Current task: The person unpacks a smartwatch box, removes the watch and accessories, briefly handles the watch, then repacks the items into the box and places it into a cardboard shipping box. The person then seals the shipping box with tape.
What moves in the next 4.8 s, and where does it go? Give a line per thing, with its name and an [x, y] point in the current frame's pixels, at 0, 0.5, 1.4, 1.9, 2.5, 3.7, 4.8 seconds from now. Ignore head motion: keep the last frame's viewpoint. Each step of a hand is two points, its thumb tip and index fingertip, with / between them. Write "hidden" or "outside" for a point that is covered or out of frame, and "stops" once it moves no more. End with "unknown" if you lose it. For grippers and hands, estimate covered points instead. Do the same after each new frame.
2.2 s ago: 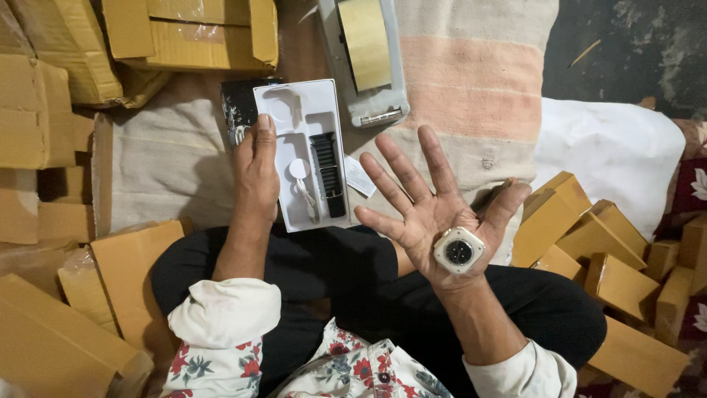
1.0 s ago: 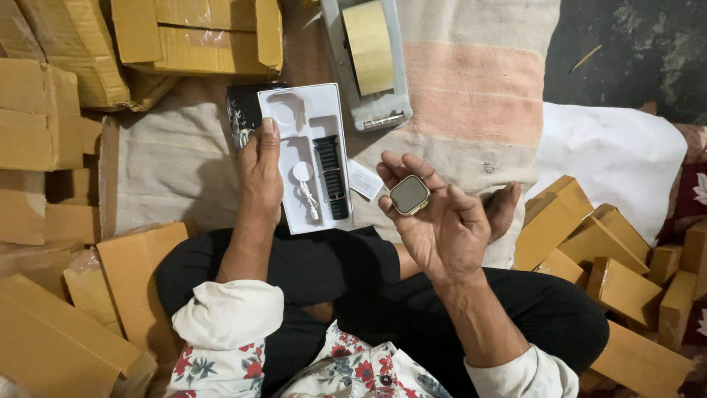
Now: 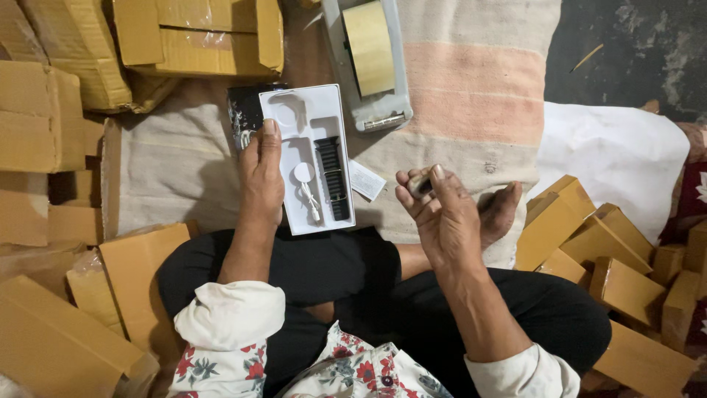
smartwatch body: [421, 185] [418, 178] [442, 205] [422, 225] [430, 211] [343, 136] [318, 89]
white watch box tray with strap and charger: [309, 159] [311, 159] [309, 160] [309, 162] [312, 162] [340, 172] [346, 139]
left hand: [268, 123]/[292, 131] [268, 126]/[293, 130] [267, 125]/[292, 131] [267, 125]/[292, 137] [272, 125]/[294, 132] [315, 131]/[326, 140] [307, 106]/[320, 107]
right hand: [438, 169]/[424, 169] [467, 166]/[415, 164] [509, 174]/[419, 152] [454, 186]/[402, 146] [459, 171]/[414, 169] [349, 135]/[355, 117] [388, 146]/[386, 126]

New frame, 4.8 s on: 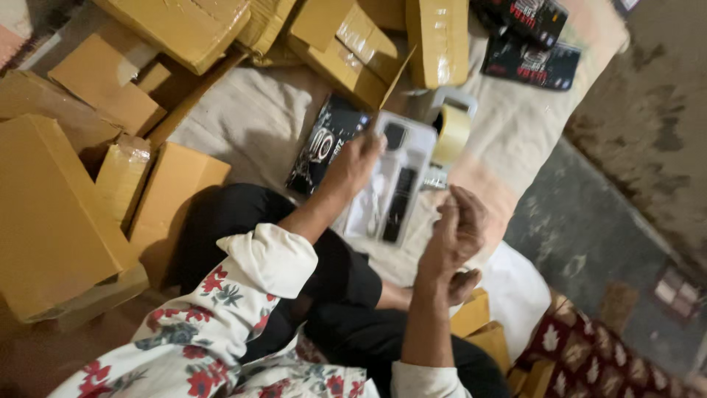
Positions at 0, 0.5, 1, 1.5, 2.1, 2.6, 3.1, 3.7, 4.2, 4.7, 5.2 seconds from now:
smartwatch body: [392, 136] [354, 110] [389, 133] [400, 143] [398, 153] [406, 159] [403, 151] [393, 132] [393, 126] [391, 122] [397, 131]
white watch box tray with strap and charger: [389, 180] [367, 157] [390, 176] [395, 185] [392, 194] [384, 202] [391, 193] [392, 181] [395, 174] [394, 173] [393, 180]
black ULTRA watch box lid: [326, 146] [326, 146] [326, 146] [326, 146] [326, 146] [326, 146] [326, 146] [326, 146] [326, 146] [383, 186] [442, 228]
small white paper leaflet: hidden hidden [446, 212] [412, 176] [405, 202] [385, 211] [395, 213] [399, 202] [399, 194] [398, 186] [399, 195]
left hand: [381, 142]/[380, 148] [343, 116]/[348, 130] [381, 138]/[368, 152] [392, 149]/[377, 162] [392, 155]/[374, 169] [396, 158]/[384, 167] [392, 149]/[384, 164] [411, 177]/[393, 128] [409, 172]/[376, 124] [401, 155]/[387, 128] [403, 165]/[390, 141]
right hand: [447, 202]/[451, 188] [372, 220]/[388, 209] [432, 228]/[443, 221] [388, 200]/[415, 183] [427, 213]/[426, 203] [409, 211]/[395, 204] [432, 219]/[440, 203] [406, 218]/[409, 207] [290, 169]/[350, 137] [403, 212]/[403, 197] [477, 239]/[447, 230]

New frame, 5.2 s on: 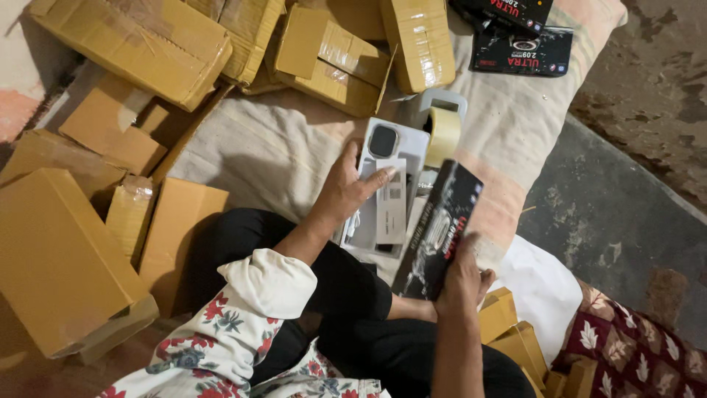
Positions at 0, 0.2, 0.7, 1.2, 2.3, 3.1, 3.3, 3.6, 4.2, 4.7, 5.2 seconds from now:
black ULTRA watch box lid: [440, 230] [412, 203] [389, 201] [427, 239] [442, 224] [451, 230] [454, 229] [449, 232] [474, 240] stops
brown cardboard shipping box: [124, 122] [124, 122] [124, 122] [124, 122] [124, 122] [124, 122] [124, 122] [124, 122] [124, 122] [115, 106] outside
left hand: [392, 172]/[377, 151] [391, 175]/[380, 158] [395, 172]/[396, 165] [409, 242]/[398, 224] [408, 242]/[394, 226] [408, 238]/[393, 220] [403, 235]/[390, 218] [400, 232]/[388, 219] [412, 191]/[402, 191] [198, 120]/[198, 120] outside
right hand: [477, 237]/[447, 231] [439, 203]/[417, 208] [404, 201]/[413, 184] [455, 238]/[442, 232] [401, 220]/[453, 214] [412, 216]/[459, 206] [420, 215]/[462, 203] [419, 214]/[463, 202] [415, 284]/[421, 271] [401, 273]/[401, 262] [417, 286]/[415, 276]

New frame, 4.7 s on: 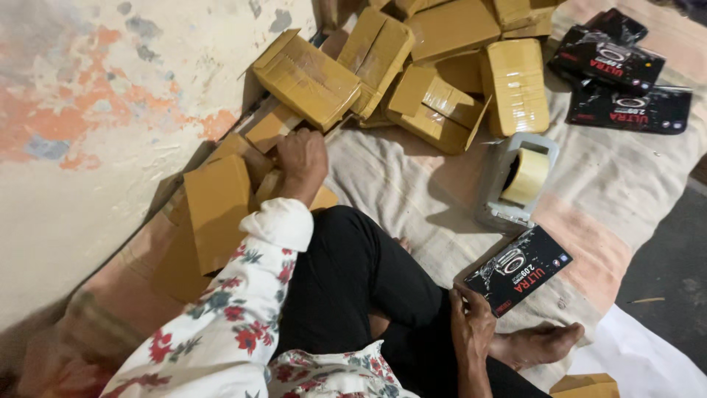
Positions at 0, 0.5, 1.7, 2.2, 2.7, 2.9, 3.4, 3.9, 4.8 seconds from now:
black ULTRA watch box lid: [514, 270] [514, 270] [514, 270] [514, 270] [514, 270] [514, 270] [514, 270] [535, 249] [630, 235]
brown cardboard shipping box: [274, 128] [296, 49] [412, 231] [443, 236] [437, 221] [434, 212] [436, 214] [424, 213] [418, 232]
left hand: [314, 140]/[314, 142] [254, 24]/[250, 37] [431, 271]/[430, 260] [435, 244]/[444, 206] [461, 159]/[461, 153] [472, 160]/[461, 134] [465, 154]/[441, 134] [461, 158]/[428, 148] [443, 177]/[423, 171]
right hand: [454, 290]/[458, 283] [470, 306]/[471, 299] [467, 287]/[479, 262] [472, 262]/[482, 232] [469, 254]/[466, 233] [464, 244]/[463, 223] [426, 298]/[421, 283] [504, 257]/[565, 255] [597, 266]/[609, 246]

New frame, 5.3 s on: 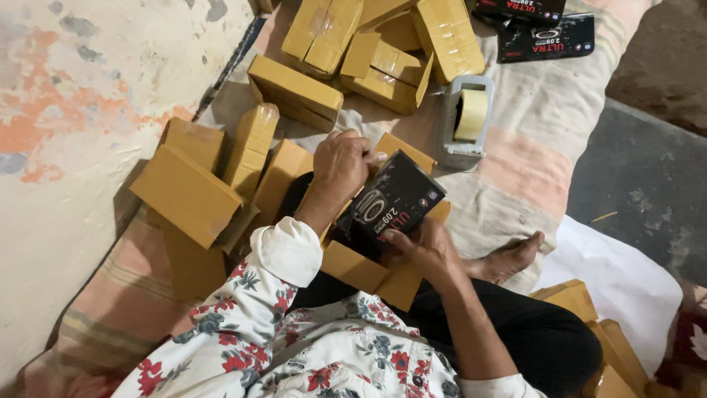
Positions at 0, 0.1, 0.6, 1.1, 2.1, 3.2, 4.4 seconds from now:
black ULTRA watch box lid: [389, 206] [388, 208] [380, 227] [379, 233] [383, 233] [430, 208] [415, 165]
brown cardboard shipping box: [381, 227] [381, 228] [382, 234] [383, 239] [385, 242] [434, 211] [415, 167]
left hand: [381, 157]/[369, 155] [383, 159]/[370, 156] [389, 166]/[371, 167] [397, 179]/[378, 173] [385, 194]/[385, 175] [415, 194]/[418, 175] [394, 155]/[377, 118]
right hand: [391, 237]/[392, 229] [393, 228]/[386, 226] [395, 229]/[393, 221] [389, 236]/[422, 191] [426, 239]/[462, 217] [459, 184]/[464, 178] [449, 206]/[450, 215]

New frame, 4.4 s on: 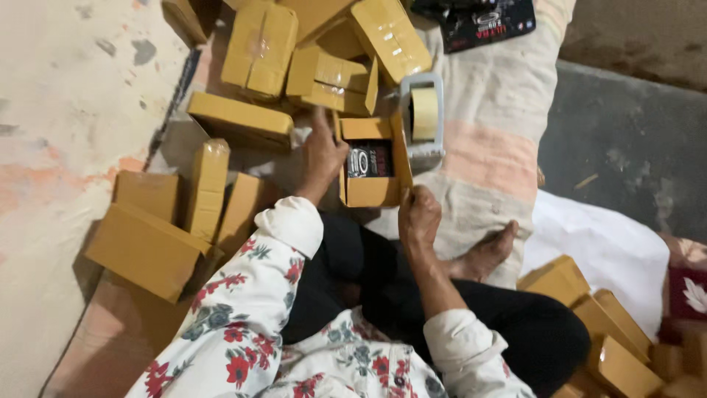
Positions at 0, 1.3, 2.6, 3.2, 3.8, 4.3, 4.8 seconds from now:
brown cardboard shipping box: [370, 160] [351, 171] stops
roll of clear packing tape: [423, 114] [423, 114] [423, 114] [423, 114] [423, 114] [423, 114] [370, 114]
left hand: [348, 150]/[323, 115] [397, 198]/[376, 141] [397, 177]/[368, 148] [392, 187]/[370, 148] [383, 187]/[380, 157] [384, 176]/[383, 178] [395, 171]/[384, 170]
right hand: [410, 194]/[414, 202] [437, 226]/[458, 212] [421, 183]/[421, 154] [407, 204]/[409, 168] [416, 162]/[423, 165] [410, 152]/[413, 155] [410, 153]/[415, 161]

